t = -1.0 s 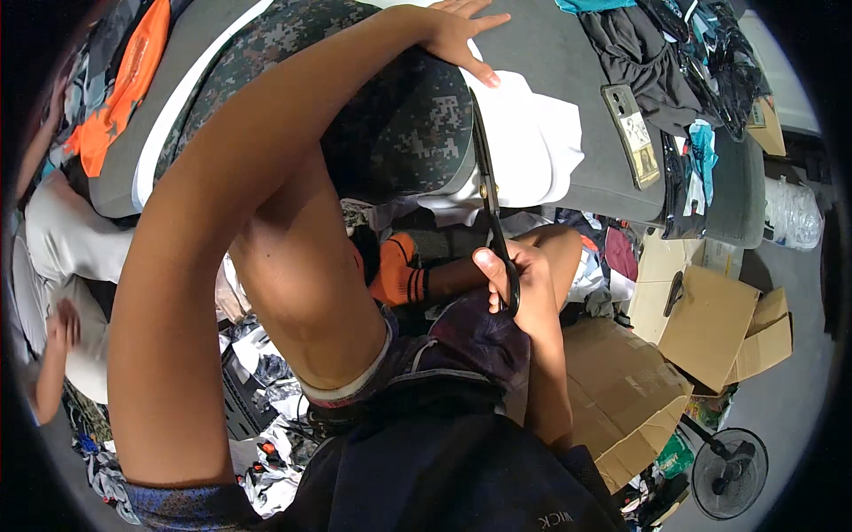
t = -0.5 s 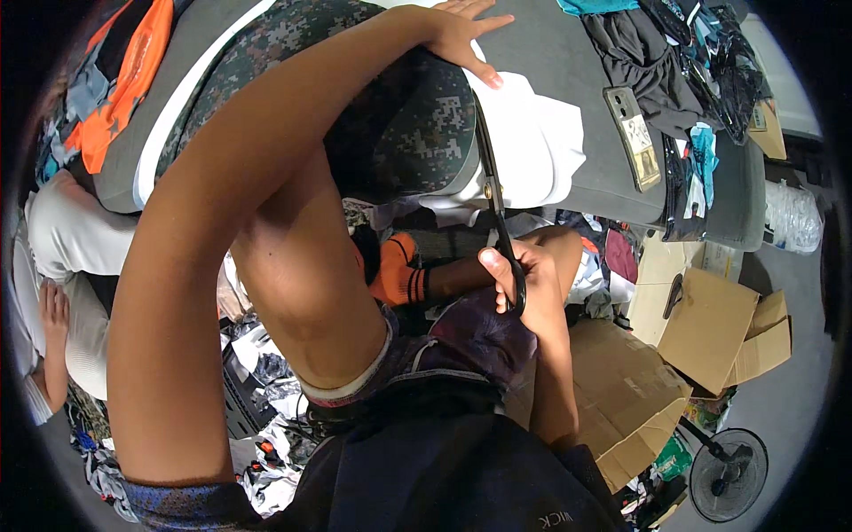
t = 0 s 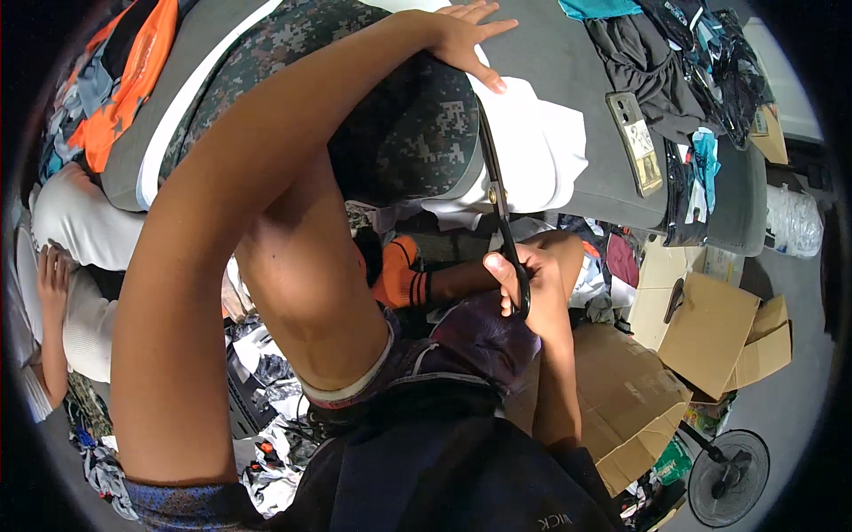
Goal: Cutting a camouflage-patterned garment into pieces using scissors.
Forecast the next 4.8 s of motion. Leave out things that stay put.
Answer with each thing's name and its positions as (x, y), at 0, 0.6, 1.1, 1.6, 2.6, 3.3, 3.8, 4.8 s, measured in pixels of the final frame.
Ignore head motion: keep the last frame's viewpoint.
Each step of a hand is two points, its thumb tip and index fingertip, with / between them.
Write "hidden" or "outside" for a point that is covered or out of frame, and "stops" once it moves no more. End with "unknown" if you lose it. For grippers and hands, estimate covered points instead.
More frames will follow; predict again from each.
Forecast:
large black tailor's scissors: (499, 203) (502, 190) (502, 184) (503, 184) (508, 183) (507, 172) (508, 166) (508, 163)
right hand: (491, 258)/(504, 285) (498, 241)/(503, 265) (502, 236)/(507, 261) (499, 235)/(506, 261) (509, 234)/(523, 267) (517, 226)/(530, 257) (521, 213)/(532, 245) (519, 210)/(533, 244)

